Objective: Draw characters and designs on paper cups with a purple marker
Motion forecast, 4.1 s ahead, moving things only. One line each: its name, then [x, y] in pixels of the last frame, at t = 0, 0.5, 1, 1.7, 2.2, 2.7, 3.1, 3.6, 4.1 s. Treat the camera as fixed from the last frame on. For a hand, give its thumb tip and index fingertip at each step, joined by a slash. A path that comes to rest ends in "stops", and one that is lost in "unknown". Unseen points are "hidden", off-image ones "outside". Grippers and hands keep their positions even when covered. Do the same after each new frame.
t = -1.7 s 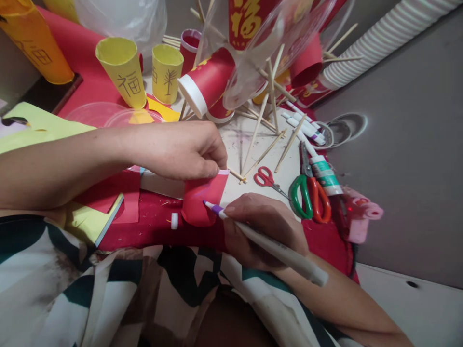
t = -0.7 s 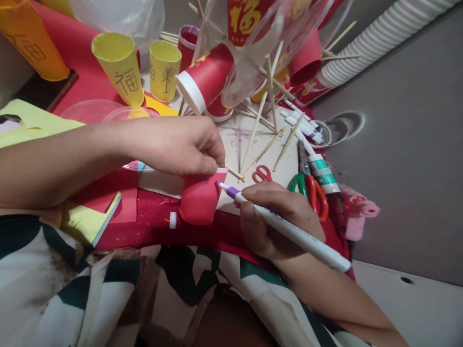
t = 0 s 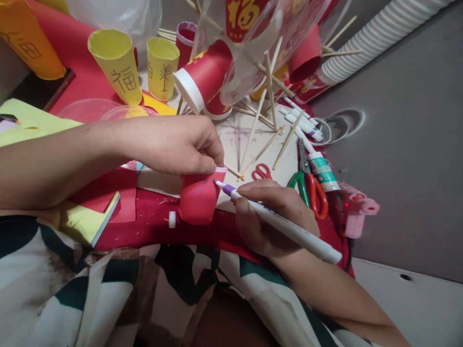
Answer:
white marker with purple tip: [279, 222] [288, 218] [306, 224] [278, 231] [278, 228] [287, 224] [301, 242] [271, 232] [267, 237]
right hand: [233, 201]/[234, 203] [241, 194]/[239, 201] [249, 195]/[249, 203] [232, 206]/[235, 208] [233, 206]/[232, 208] [235, 201]/[242, 208] [243, 212]/[245, 215] [232, 211]/[231, 211] [227, 216]/[225, 217]

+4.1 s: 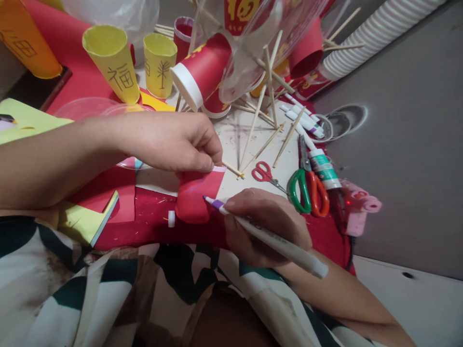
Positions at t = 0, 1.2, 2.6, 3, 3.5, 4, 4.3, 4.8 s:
white marker with purple tip: [265, 236] [283, 225] [282, 221] [273, 227] [293, 230] [263, 231] [255, 231] [252, 235]
left hand: [210, 173]/[207, 189] [209, 174]/[208, 187] [218, 179]/[195, 176] [217, 175]/[195, 175] [223, 178]/[204, 176] [214, 178]/[208, 181] stops
right hand: [225, 215]/[223, 216] [237, 201]/[239, 208] [236, 199]/[237, 207] [228, 209]/[229, 212] [245, 208]/[250, 209] [226, 211]/[228, 212] [217, 210]/[219, 212] [216, 215]/[217, 217]

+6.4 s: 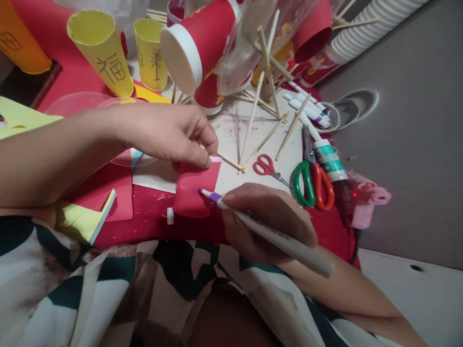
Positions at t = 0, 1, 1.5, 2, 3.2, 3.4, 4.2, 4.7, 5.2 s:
small red paper-covered cup: [196, 188] [195, 188] [197, 188] [207, 173] [213, 178] stops
white marker with purple tip: [267, 232] [284, 227] [270, 232] [367, 215] [317, 189] [312, 187] [305, 171] [301, 175] [363, 189]
left hand: [210, 174]/[199, 177] [211, 175]/[202, 179] [211, 175]/[199, 176] [215, 164]/[206, 175] outside outside outside unknown
right hand: [223, 209]/[224, 210] [230, 205]/[233, 206] [229, 211]/[227, 213] [336, 198]/[340, 171] [287, 163]/[275, 153] [285, 159]/[270, 150] [275, 152]/[260, 151] [273, 159]/[263, 154] [321, 156]/[313, 150]

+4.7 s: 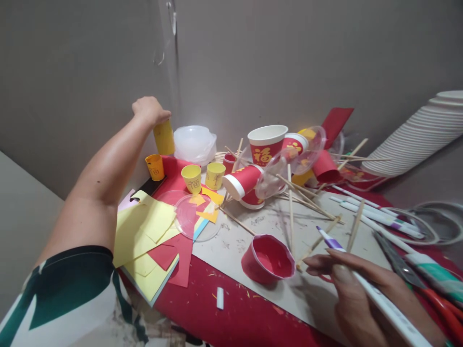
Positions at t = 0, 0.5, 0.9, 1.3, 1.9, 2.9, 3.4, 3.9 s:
white marker with purple tip: [370, 290] [424, 315] outside outside outside outside [407, 256] [361, 236]
yellow bottle with lion picture: [163, 135] [176, 115] [325, 203] [430, 231] [370, 236] [386, 226] [316, 223] [291, 213]
left hand: [169, 115]/[155, 110] [178, 89]/[166, 97] [405, 115]/[309, 143] unknown
right hand: [326, 262]/[318, 255] [358, 267]/[352, 260] [371, 321]/outside [442, 299]/outside [451, 303]/[356, 218] [413, 265]/[408, 202] [344, 254]/[335, 193] [318, 238]/[302, 180]

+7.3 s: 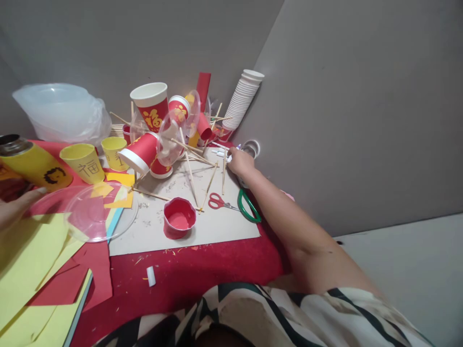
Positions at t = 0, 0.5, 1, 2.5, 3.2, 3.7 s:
white marker with purple tip: hidden [259, 139] [297, 157] [262, 200] [307, 175] [283, 175]
white marker with yellow tip: hidden [244, 148] [252, 173] [210, 203] [281, 172] [268, 186]
white marker cap: hidden hidden [224, 203] [173, 222] [166, 243] [170, 229]

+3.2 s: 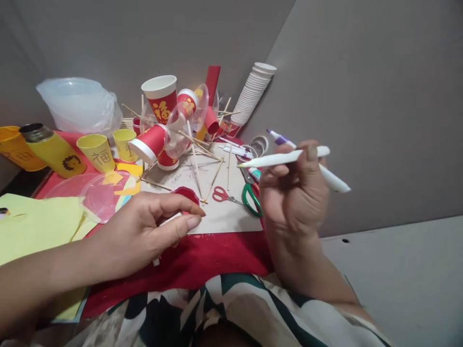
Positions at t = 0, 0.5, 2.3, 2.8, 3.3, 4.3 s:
white marker with purple tip: [309, 161] [285, 160] hidden hidden [221, 229] [198, 204]
white marker with yellow tip: [284, 158] [270, 172] hidden hidden [198, 197] [223, 203]
white marker cap: [171, 221] [174, 209] hidden [145, 222] [147, 226] hidden
left hand: [203, 216]/[205, 225] [202, 213]/[186, 215] [205, 210]/[199, 215] [213, 246]/[171, 236] [207, 257]/[206, 224] [182, 184]/[157, 198]
right hand: [291, 148]/[295, 156] [290, 159]/[287, 157] unknown

